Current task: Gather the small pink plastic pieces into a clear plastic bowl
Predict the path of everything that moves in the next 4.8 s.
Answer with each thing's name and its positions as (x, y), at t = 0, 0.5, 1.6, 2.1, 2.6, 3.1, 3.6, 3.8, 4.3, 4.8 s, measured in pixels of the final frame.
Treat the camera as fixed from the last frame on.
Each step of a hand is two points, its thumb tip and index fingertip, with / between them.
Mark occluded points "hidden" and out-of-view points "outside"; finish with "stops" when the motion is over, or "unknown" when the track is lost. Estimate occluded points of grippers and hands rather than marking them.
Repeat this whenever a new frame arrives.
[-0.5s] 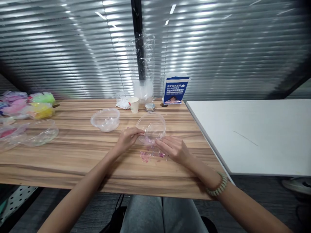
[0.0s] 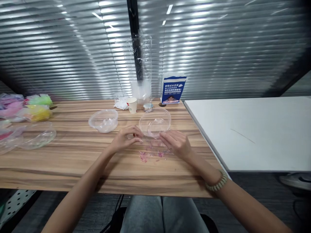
clear plastic bowl: (155, 122) (156, 123) (155, 123) (155, 124) (155, 123) (152, 126) (150, 129) (152, 125) (154, 124) (154, 124)
small pink plastic piece: hidden (141, 155) (140, 144) (140, 140) (141, 137) (140, 133) hidden hidden hidden hidden
left hand: (142, 141)/(143, 139) (142, 151)/(143, 155) (140, 143)/(142, 145) (140, 138)/(140, 141) (140, 135)/(140, 138) (140, 133)/(141, 133) (143, 136)/(145, 136) (142, 136)/(143, 136) (145, 164)/(146, 155) (147, 159)/(145, 159)
right hand: (161, 139)/(160, 137) (162, 138)/(160, 136) (161, 138)/(160, 138) (161, 139)/(159, 138) (161, 139)/(160, 138) (159, 142)/(157, 141) (158, 144)/(156, 144) (159, 141)/(158, 140) (161, 139)/(159, 138) (161, 139)/(159, 139)

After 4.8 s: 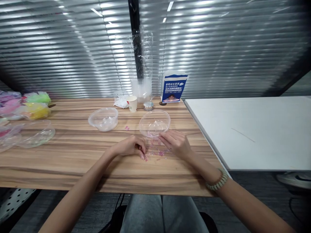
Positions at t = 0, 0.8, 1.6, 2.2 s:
left hand: (147, 158)/(146, 158) (145, 165)/(151, 156) (149, 161)/(148, 160) (148, 158)/(148, 157)

